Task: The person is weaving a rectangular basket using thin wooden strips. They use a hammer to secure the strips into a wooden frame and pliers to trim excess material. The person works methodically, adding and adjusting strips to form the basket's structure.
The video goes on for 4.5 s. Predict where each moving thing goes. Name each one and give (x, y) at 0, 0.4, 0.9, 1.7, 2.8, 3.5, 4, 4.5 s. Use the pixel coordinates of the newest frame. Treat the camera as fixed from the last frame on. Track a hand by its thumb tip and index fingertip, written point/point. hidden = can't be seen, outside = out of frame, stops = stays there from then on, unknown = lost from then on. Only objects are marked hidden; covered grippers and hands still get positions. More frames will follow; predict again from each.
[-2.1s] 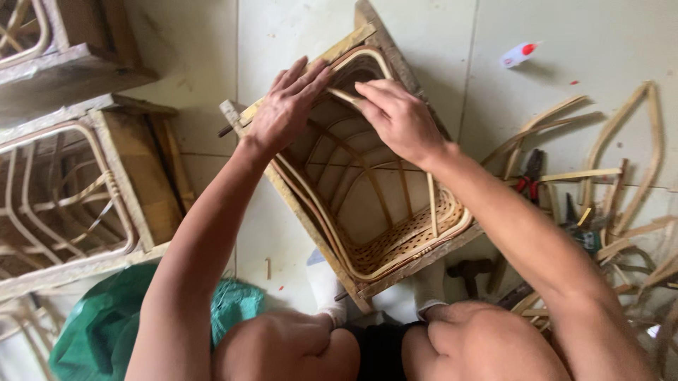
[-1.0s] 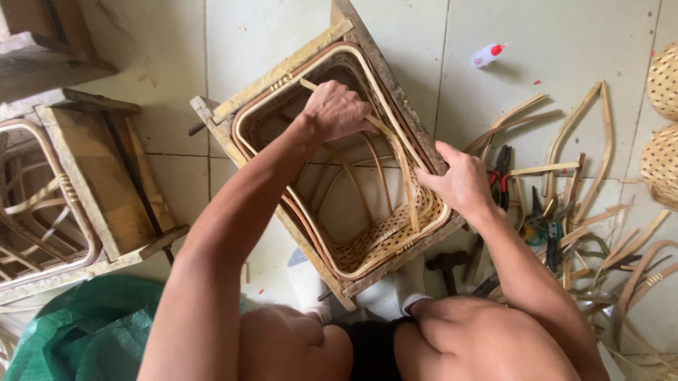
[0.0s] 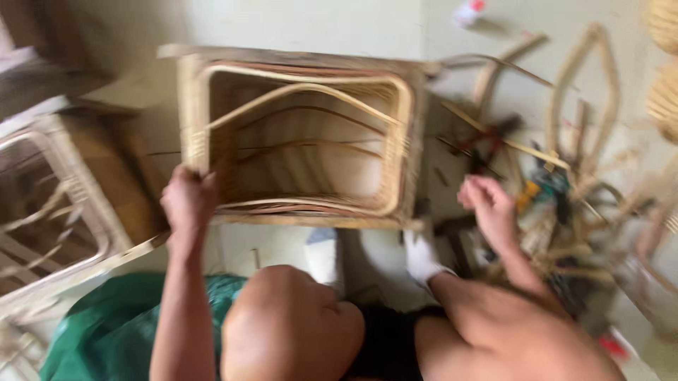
wooden frame holding a woven basket: (302, 140) (300, 154) (338, 158) (321, 187) (324, 159) (329, 143) (280, 139) (286, 140)
hammer: (458, 235) (456, 243) (508, 204) (186, 114) (187, 183) (239, 242) (434, 134) (448, 158)
left hand: (214, 172)/(198, 178) (221, 204)/(199, 210) (239, 195)/(218, 195) (233, 188)/(210, 185) (235, 194)/(214, 188) (243, 158)/(218, 149) (326, 226)/(315, 188) (328, 226)/(317, 203)
right hand: (470, 186)/(466, 181) (443, 260)/(447, 250) (506, 196)/(486, 194) (208, 116)/(223, 112) (214, 189)/(208, 167) (265, 253)/(259, 228) (436, 152)/(429, 154) (445, 174)/(446, 182)

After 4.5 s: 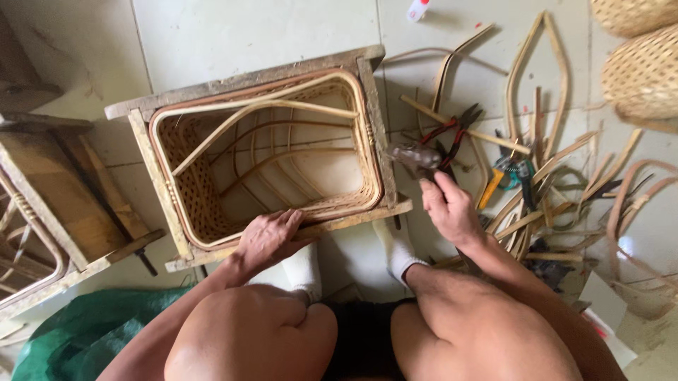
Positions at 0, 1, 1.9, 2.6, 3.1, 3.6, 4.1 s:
wooden frame holding a woven basket: (263, 157) (275, 159) (279, 165) (279, 165) (287, 158) (272, 156) (254, 146)
hammer: (424, 169) (417, 223) (444, 237) (432, 220) stops
left hand: (310, 241)/(298, 217) (311, 221)/(309, 220) (310, 222)/(305, 222) (311, 221)/(310, 219) (311, 243)/(298, 224) (311, 240)/(295, 231) (297, 90)/(265, 46)
right hand: (423, 184)/(425, 192) (429, 238)/(429, 236) (437, 245)/(450, 239) (323, 189)/(330, 214) (331, 252)/(324, 205) (336, 225)/(326, 212) (458, 137)/(463, 130)

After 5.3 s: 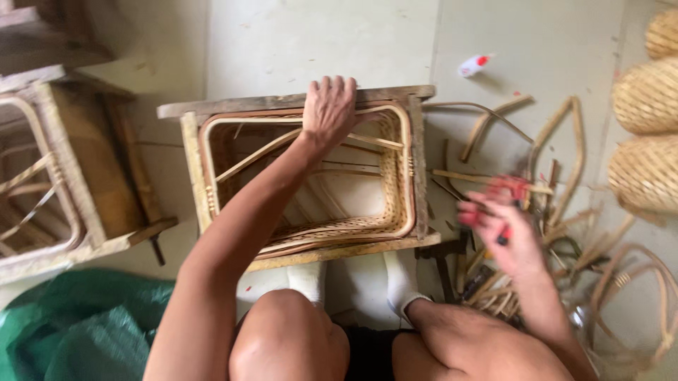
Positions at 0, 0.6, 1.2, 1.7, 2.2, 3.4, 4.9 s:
wooden frame holding a woven basket: (307, 178) (287, 186) (283, 184) (299, 176) (295, 185) (291, 191) (319, 203)
red-handled pliers: (496, 207) (373, 165) (374, 157) (484, 155) (435, 171) (428, 205) (428, 205)
long curved wooden strip: (482, 108) (482, 108) (482, 108) (482, 108) (482, 108) (348, 185) (322, 196)
left hand: (377, 116)/(346, 87) (365, 114)/(343, 95) (364, 114)/(342, 97) (362, 115)/(342, 86) (335, 124)/(290, 101) (200, 228)/(174, 220) (217, 221)/(217, 204)
right hand: (495, 206)/(486, 196) (372, 175)/(360, 163) (380, 169)/(372, 167) (463, 177)/(469, 192) (443, 158)/(436, 156) (194, 164)/(175, 147) (231, 224)/(242, 207)

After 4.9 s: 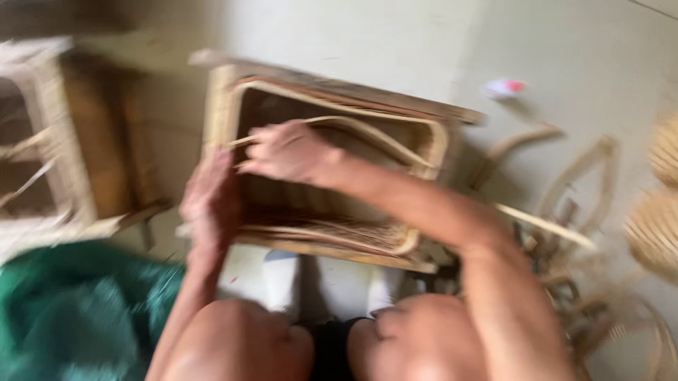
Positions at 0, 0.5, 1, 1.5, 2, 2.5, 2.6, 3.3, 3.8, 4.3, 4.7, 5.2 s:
wooden frame holding a woven basket: (331, 167) (294, 150) (290, 147) (304, 147) (314, 146) (324, 144) (326, 146) (342, 171) (340, 169) (335, 161) (304, 157) (321, 155)
long curved wooden strip: (334, 164) (321, 137) stops
long curved wooden strip: (561, 180) (567, 119) (539, 131) (512, 104) (364, 61) (272, 162) (272, 164) (311, 190) (314, 188) (314, 165) (324, 147) (324, 147)
left hand: (228, 171)/(229, 153) (218, 169)/(203, 154) (215, 176)/(199, 155) (227, 174)/(198, 148) (227, 184)/(197, 165) (223, 185)/(192, 166) (222, 186)/(193, 167) (228, 198)/(226, 176) (230, 197)/(232, 178) (231, 193)/(178, 163) (299, 227)/(278, 185) (346, 243)/(346, 210)
right hand: (241, 173)/(253, 159) (544, 113)/(544, 117) (521, 142)/(530, 144) (499, 102)/(508, 96) (368, 86)/(355, 47) (241, 166)/(219, 152) (241, 167)/(220, 153) (248, 195)/(236, 183) (255, 198)/(248, 187) (266, 180)/(255, 147) (489, 165)/(497, 147) (438, 274)/(445, 271)

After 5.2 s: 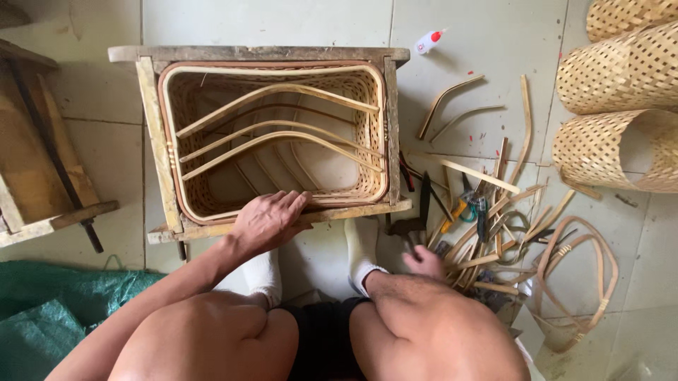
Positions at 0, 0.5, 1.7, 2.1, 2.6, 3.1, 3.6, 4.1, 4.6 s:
wooden frame holding a woven basket: (273, 140) (277, 130) (266, 134) (262, 132) (269, 134) (269, 124) (283, 129) (265, 128) (265, 128)
hammer: (409, 235) (380, 196) (385, 115) (429, 140) (403, 136) (397, 48) (365, 43) (408, 212) (396, 214)
left hand: (307, 226)/(304, 194) (305, 227)/(303, 200) (300, 221)/(296, 198) (291, 216)/(324, 190) (299, 220)/(325, 193) (299, 136)/(285, 83) (317, 76)/(277, 40) (307, 86)/(281, 31) (299, 219)/(301, 176)
right hand: (400, 253)/(406, 249) (405, 208)/(401, 180) (408, 142)/(410, 124) (425, 173)/(421, 168) (406, 163)/(404, 160) (403, 85)/(398, 93) (389, 82)/(384, 84) (398, 242)/(398, 247) (439, 188)/(439, 196)

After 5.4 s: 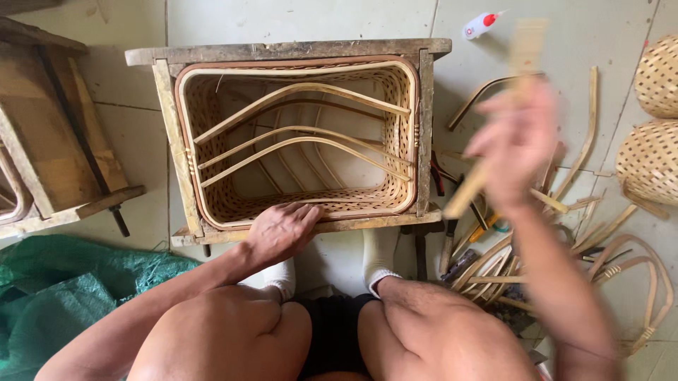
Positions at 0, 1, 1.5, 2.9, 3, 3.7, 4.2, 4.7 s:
wooden frame holding a woven basket: (297, 143) (297, 141) (299, 141) (289, 142) (289, 143) (285, 141) (282, 155) (293, 133)
short bent wooden strip: (511, 122) (402, 138) (403, 139) (394, 141) (391, 142) (386, 134) (412, 130) (412, 130)
short bent wooden strip: (482, 89) (482, 89) (482, 89) (482, 89) (482, 89) (482, 89) (481, 90) (580, 115)
left hand: (314, 229)/(315, 214) (311, 227)/(322, 204) (313, 227)/(322, 211) (342, 228)/(345, 202) (336, 220)/(335, 197) (337, 77)/(294, 40) (335, 89)/(292, 64) (328, 147)/(337, 115)
right hand: (515, 108)/(519, 79) (409, 96)/(415, 70) (407, 105)/(413, 81) (389, 101)/(394, 77) (382, 100)/(386, 78) (373, 104)/(372, 88) (452, 107)/(468, 109) (562, 126)/(573, 105)

